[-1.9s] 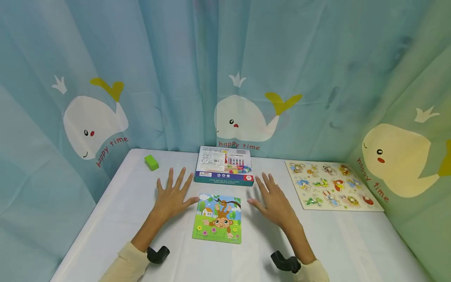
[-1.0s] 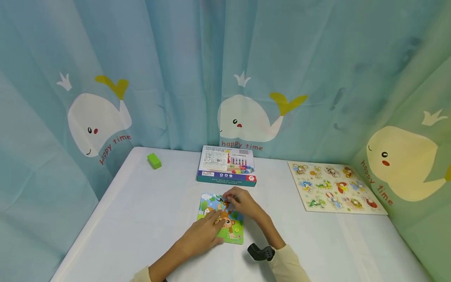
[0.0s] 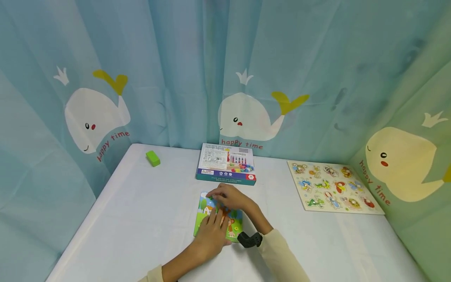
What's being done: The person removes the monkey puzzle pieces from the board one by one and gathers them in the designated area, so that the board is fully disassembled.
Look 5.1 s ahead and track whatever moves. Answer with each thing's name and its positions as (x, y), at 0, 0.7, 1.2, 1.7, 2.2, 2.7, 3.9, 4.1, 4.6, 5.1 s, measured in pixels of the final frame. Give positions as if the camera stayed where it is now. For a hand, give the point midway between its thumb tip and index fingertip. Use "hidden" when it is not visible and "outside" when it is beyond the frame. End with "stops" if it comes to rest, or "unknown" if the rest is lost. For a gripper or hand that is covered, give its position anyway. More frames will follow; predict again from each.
puzzle corner piece with cloud and tree: (206, 198) (206, 198) (206, 197) (207, 196) (207, 195) (208, 197) (225, 190) (241, 190) (253, 202) (253, 202)
right hand: (219, 197) (216, 195) (212, 197) (212, 196) (213, 196) (216, 196) (235, 186) (250, 187) (264, 197) (264, 198)

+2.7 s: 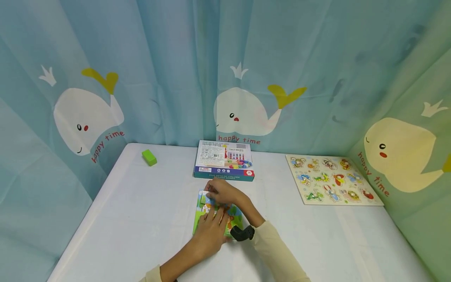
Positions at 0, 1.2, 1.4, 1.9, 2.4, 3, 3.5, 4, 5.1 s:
puzzle corner piece with cloud and tree: (206, 195) (223, 187) (239, 187) (252, 198) stops
right hand: (215, 194) (233, 183) (249, 183) (263, 193) (263, 194) (264, 195) (265, 195) (264, 190) (223, 196)

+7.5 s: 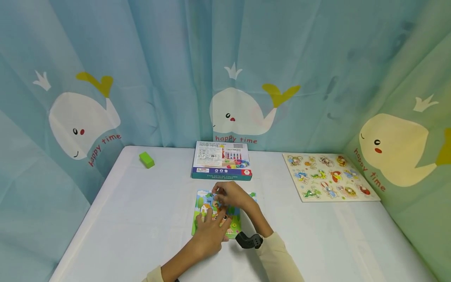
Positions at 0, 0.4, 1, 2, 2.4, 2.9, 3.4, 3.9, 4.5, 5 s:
puzzle edge piece with monkey on branch: (218, 196) (220, 194) (228, 188) (269, 197) stops
right hand: (223, 196) (224, 190) (238, 183) (283, 192) (283, 193) (280, 199) (280, 199) (277, 195) (238, 200) (233, 202)

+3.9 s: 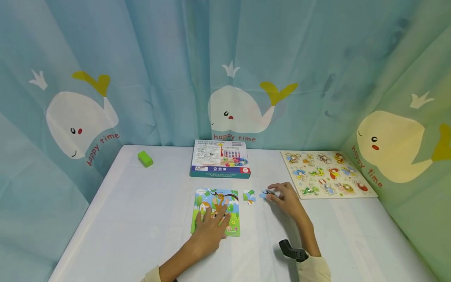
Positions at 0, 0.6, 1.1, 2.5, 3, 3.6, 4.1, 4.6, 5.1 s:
puzzle corner piece with curved branch: (232, 197) (232, 197) (232, 197) (229, 195) (230, 196) (231, 195) (244, 188) (282, 189) (289, 196)
right hand: (276, 192) (237, 198) (232, 200) (231, 199) (234, 196) (234, 194) (252, 185) (293, 183) (303, 191)

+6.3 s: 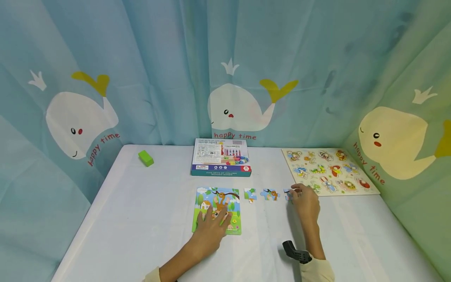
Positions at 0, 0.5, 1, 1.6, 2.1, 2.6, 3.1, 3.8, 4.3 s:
right hand: (301, 189) (274, 186) (238, 191) (219, 199) (218, 201) stops

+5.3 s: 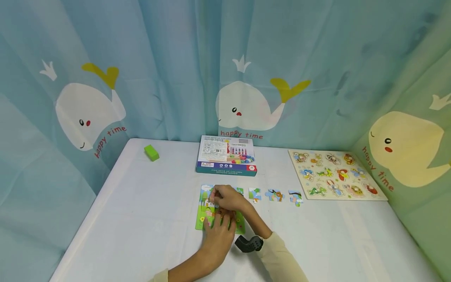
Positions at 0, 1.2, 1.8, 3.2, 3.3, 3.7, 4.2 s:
puzzle edge piece with house and grass: (206, 203) (206, 202) (208, 195) (256, 211) stops
right hand: (220, 200) (219, 200) (221, 192) (270, 209) stops

